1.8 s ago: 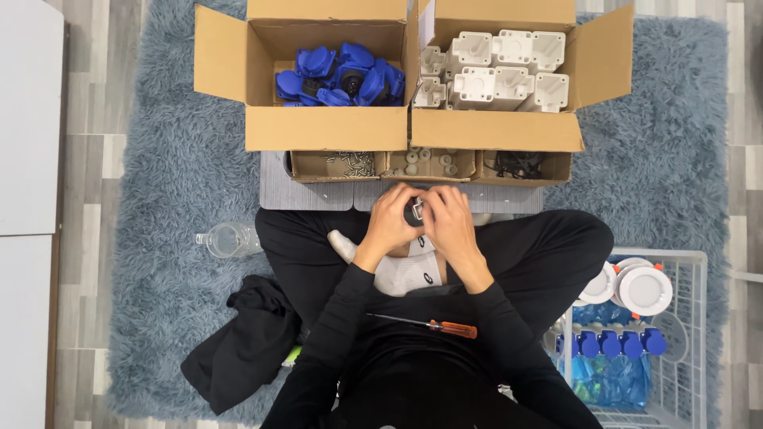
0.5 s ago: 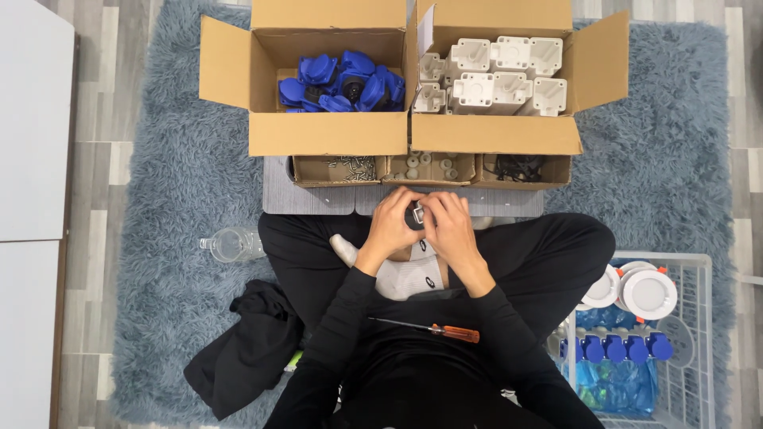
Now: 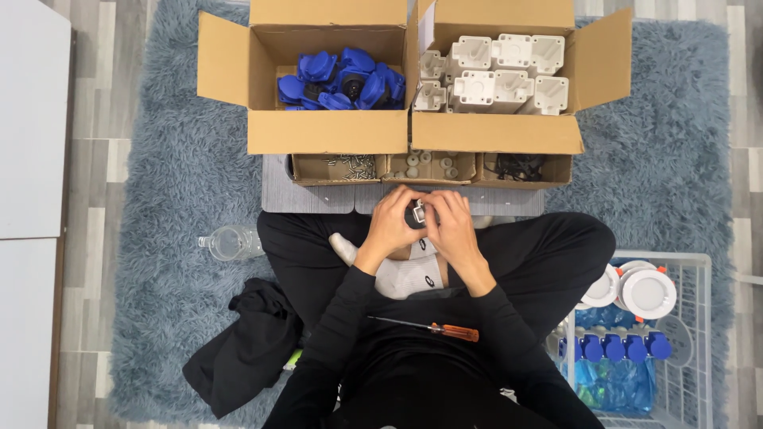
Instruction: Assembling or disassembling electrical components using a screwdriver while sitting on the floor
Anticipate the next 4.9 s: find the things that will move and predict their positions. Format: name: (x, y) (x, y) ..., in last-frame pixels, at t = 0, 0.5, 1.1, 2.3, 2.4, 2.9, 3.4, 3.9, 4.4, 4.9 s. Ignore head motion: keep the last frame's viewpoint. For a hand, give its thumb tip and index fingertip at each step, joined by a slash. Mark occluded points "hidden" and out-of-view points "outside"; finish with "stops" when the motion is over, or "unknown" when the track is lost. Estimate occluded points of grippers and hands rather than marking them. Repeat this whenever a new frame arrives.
left hand: (436, 228)/(423, 197) (433, 226)/(424, 197) (434, 225)/(424, 196) (435, 232)/(427, 193) (436, 238)/(428, 194) (432, 234)/(428, 192) (428, 233)/(428, 195) (431, 233)/(428, 194) (434, 241)/(431, 199) (434, 246)/(431, 204)
right hand: (427, 203)/(420, 200) (425, 205)/(418, 203) (425, 204)/(418, 203) (438, 205)/(431, 202) (437, 206)/(432, 204) (403, 290)/(397, 284) (372, 382)/(366, 364) (415, 306)/(410, 290) (462, 221)/(460, 214) (448, 227)/(447, 222)

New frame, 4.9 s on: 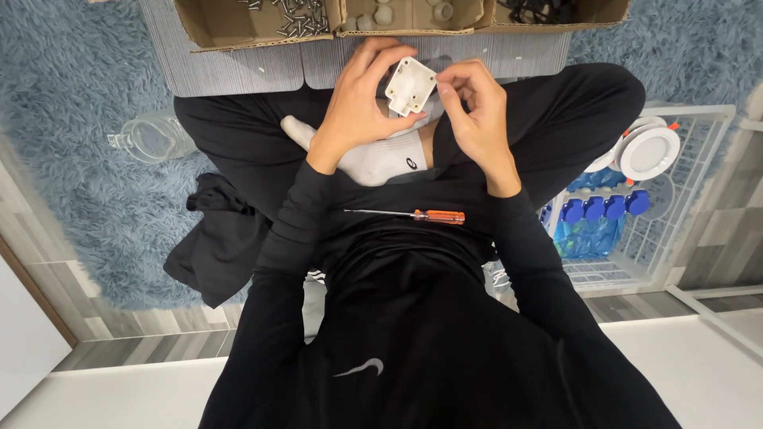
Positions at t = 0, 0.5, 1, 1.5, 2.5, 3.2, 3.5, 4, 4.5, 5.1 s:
right hand: (440, 89)/(439, 82) (413, 97)/(406, 88) (402, 84)/(393, 82) (400, 87)/(393, 86) (403, 86)/(394, 89) (401, 87)/(394, 89) (404, 85)/(394, 86) (403, 84)/(395, 84) (403, 86)/(394, 87) (402, 87)/(394, 91)

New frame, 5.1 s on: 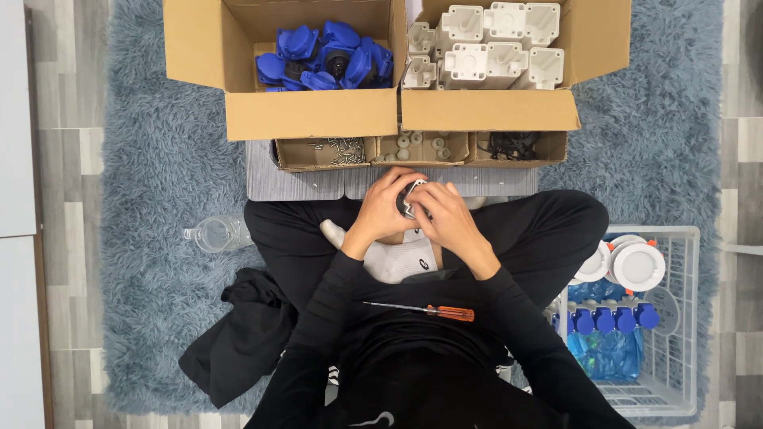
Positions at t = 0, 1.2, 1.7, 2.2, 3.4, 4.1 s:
right hand: (413, 202)/(407, 204) (441, 185)/(438, 183) (423, 185)/(416, 181) stops

